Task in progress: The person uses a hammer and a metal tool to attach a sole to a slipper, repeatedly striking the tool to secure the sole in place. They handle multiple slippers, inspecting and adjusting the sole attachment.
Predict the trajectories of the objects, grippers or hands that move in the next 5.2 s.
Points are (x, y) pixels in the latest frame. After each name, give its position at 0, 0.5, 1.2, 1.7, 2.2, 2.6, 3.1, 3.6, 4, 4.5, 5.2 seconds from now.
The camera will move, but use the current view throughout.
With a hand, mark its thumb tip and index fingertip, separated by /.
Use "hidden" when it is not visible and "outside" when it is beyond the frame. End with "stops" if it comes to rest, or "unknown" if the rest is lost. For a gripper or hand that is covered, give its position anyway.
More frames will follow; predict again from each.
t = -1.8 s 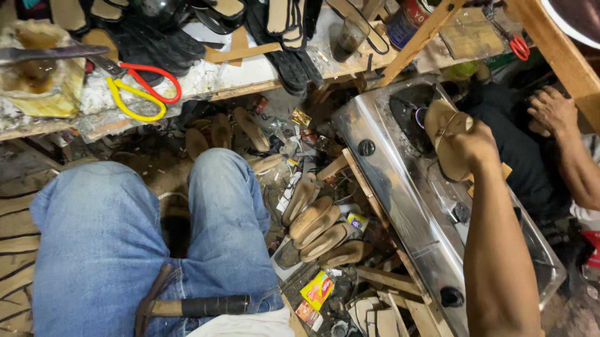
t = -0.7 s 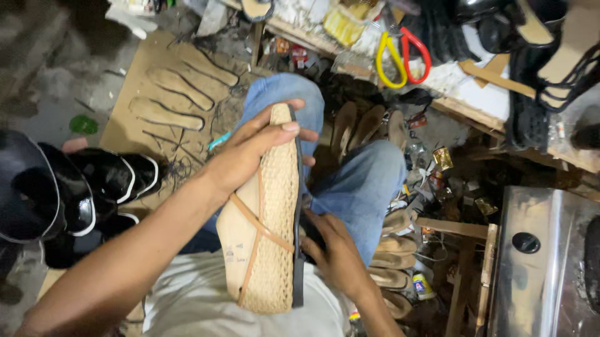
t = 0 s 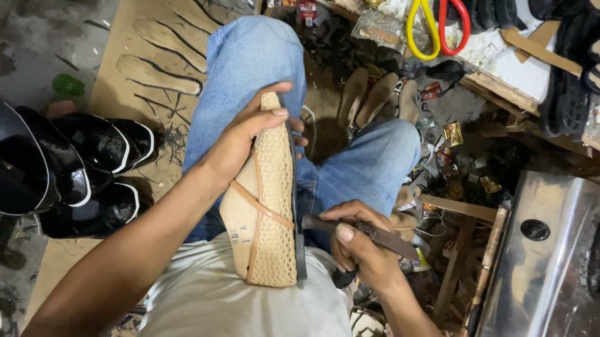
beige woven slipper with black sole: (267, 197) (263, 195) (266, 200) (266, 205) (333, 84) (307, 104) (269, 114) (267, 119) (259, 117) (261, 137) (275, 133)
hammer with black-wrapped handle: (358, 245) (346, 241) (352, 184) (344, 135) (435, 164) (426, 193) (431, 210) (398, 204) (430, 175) (340, 224) (370, 260)
left hand: (280, 117)/(291, 88) (276, 122)/(291, 95) (280, 104)/(299, 104) (277, 107)/(295, 104) (344, 147)/(403, 10) (327, 152)/(396, 57) (320, 176)/(377, 91) (317, 175)/(376, 76) (316, 183)/(353, 93) (262, 194)/(257, 150) (296, 140)/(299, 142)
right hand: (343, 227)/(328, 217) (323, 221)/(316, 219) (335, 148)/(320, 153) (323, 90)/(308, 97) (441, 129)/(412, 110) (400, 153)/(383, 135) (379, 188)/(368, 165) (397, 181)/(380, 160) (382, 148)/(363, 147) (294, 205)/(324, 172) (337, 240)/(339, 225)

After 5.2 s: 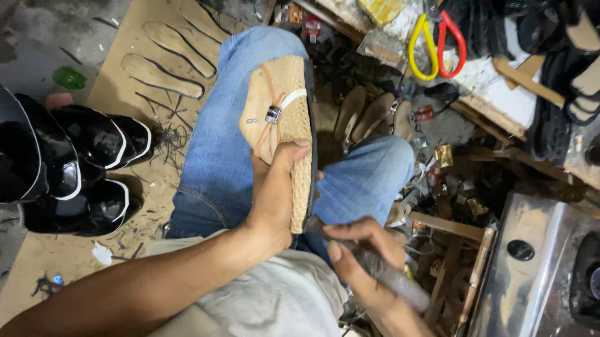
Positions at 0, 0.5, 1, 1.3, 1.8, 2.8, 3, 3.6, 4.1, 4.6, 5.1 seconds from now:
beige woven slipper with black sole: (284, 136) (286, 135) (288, 144) (290, 148) (291, 75) (311, 124) (290, 123) (261, 111) (258, 125) (278, 143) (331, 152)
hammer with black-wrapped handle: (367, 265) (357, 225) (358, 186) (359, 159) (276, 211) (305, 211) stops
left hand: (303, 144)/(304, 147) (289, 153)/(284, 139) (282, 161)/(302, 158) (280, 167)/(294, 159) (302, 153)/(265, 84) (241, 104)/(258, 79) (264, 98)/(250, 42) (263, 104)/(262, 59) (266, 116)/(270, 75) (290, 132)/(285, 119) (334, 127)/(329, 124)
right hand: (336, 245)/(338, 231) (346, 199)/(337, 196) (359, 156)/(348, 151) (353, 137)/(341, 133) (280, 206)/(291, 176) (317, 199)/(350, 149) (313, 192)/(340, 140) (291, 117)/(294, 110) (291, 111)/(296, 113) (303, 149)/(306, 142) (337, 146)/(345, 139)

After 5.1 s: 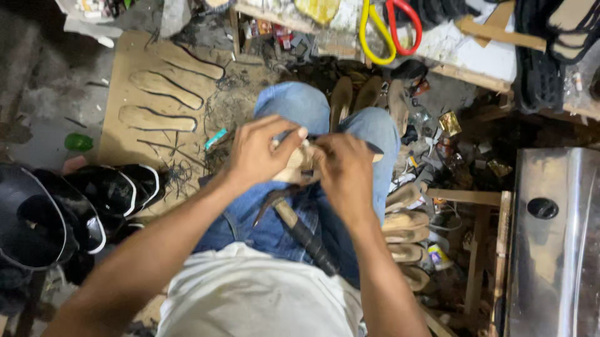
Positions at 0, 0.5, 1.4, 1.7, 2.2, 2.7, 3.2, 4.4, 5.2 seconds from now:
beige woven slipper with black sole: (305, 157) (312, 150) (308, 129) (272, 142) (272, 139) (273, 142) (272, 142) (276, 142) (270, 145)
left hand: (303, 132)/(300, 130) (302, 149)/(299, 141) (290, 114)/(284, 103) (280, 124)/(275, 112) (280, 114)/(274, 106) (277, 114)/(272, 109) (278, 111)/(271, 106) (267, 136)/(273, 110) (269, 121)/(268, 110)
right hand: (311, 149)/(318, 141) (313, 167)/(321, 155) (307, 177)/(315, 144) (294, 138)/(294, 119) (292, 124)/(299, 112) (284, 126)/(304, 109) (285, 132)/(289, 123) (281, 145)/(280, 122) (279, 147)/(281, 131)

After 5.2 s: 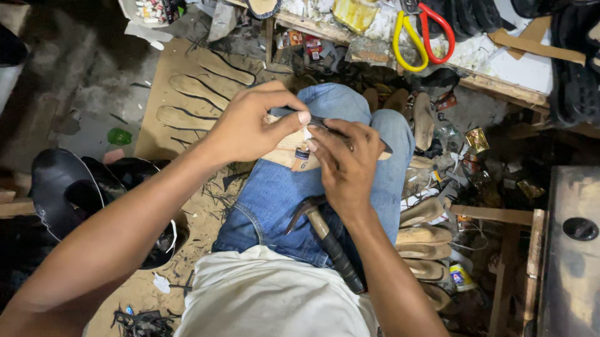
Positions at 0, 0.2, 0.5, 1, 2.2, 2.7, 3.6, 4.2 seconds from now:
beige woven slipper with black sole: (302, 143) (302, 146) (304, 144) (304, 147) (333, 155) (340, 121) (336, 127) (470, 206)
left hand: (304, 120)/(303, 110) (304, 117)/(304, 110) (300, 132)/(305, 119) (296, 142)/(302, 126) (302, 92)/(311, 83) (288, 83)/(360, 83) (292, 93)/(336, 87) (390, 153)/(413, 160)
right hand: (310, 146)/(314, 130) (312, 145)/(310, 126) (308, 144)/(318, 124) (308, 151)/(315, 133) (375, 192)/(399, 151) (364, 207)/(373, 167) (350, 216)/(383, 161) (495, 237)/(443, 209)

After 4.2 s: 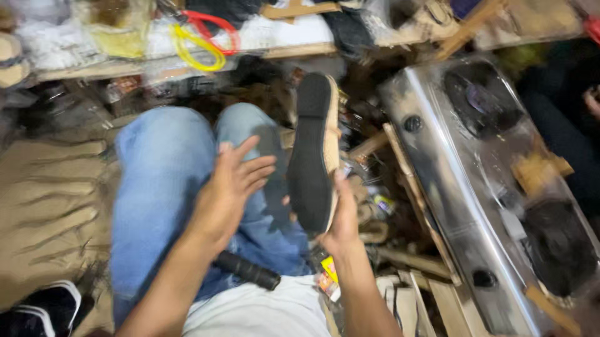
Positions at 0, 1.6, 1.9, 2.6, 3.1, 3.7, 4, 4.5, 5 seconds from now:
beige woven slipper with black sole: (314, 154) (513, 92) (416, 95) (148, 230) (150, 235) (136, 236) (135, 235) (131, 236) (136, 241)
hammer with black-wrapped handle: (234, 265) (234, 265) (234, 265) (208, 222) (249, 215) (223, 196) (226, 198) (215, 188) (191, 156)
right hand: (341, 167)/(300, 168) (482, 124)/(532, 111) (424, 140)/(441, 108) (229, 253)/(207, 224) (234, 210)/(221, 198) (197, 212)/(188, 210) (204, 207)/(196, 199) (189, 203)/(179, 195) (163, 186)/(155, 184)

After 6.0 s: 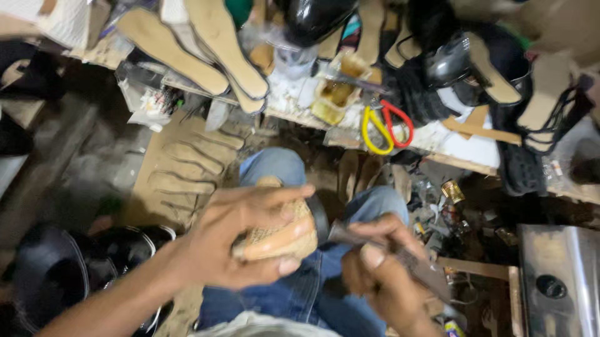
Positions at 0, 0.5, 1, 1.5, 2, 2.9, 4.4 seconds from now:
beige woven slipper with black sole: (279, 225) (269, 258) (267, 251) (244, 266) (275, 264) (277, 233) (283, 233)
hammer with black-wrapped handle: (386, 260) (393, 321) (376, 280) (325, 288) (352, 315) (353, 307) (347, 207)
left hand: (298, 263)/(290, 213) (292, 336)/(294, 291) (283, 321)/(277, 277) (189, 277)/(203, 234) (258, 263)/(256, 243) (275, 253)/(255, 224) (277, 251)/(262, 220)
right hand: (369, 253)/(353, 232) (342, 314)/(332, 303) (345, 284)/(334, 279) (307, 275)/(290, 271) (324, 309)/(315, 296) (337, 289)/(328, 280) (332, 179)/(328, 175)

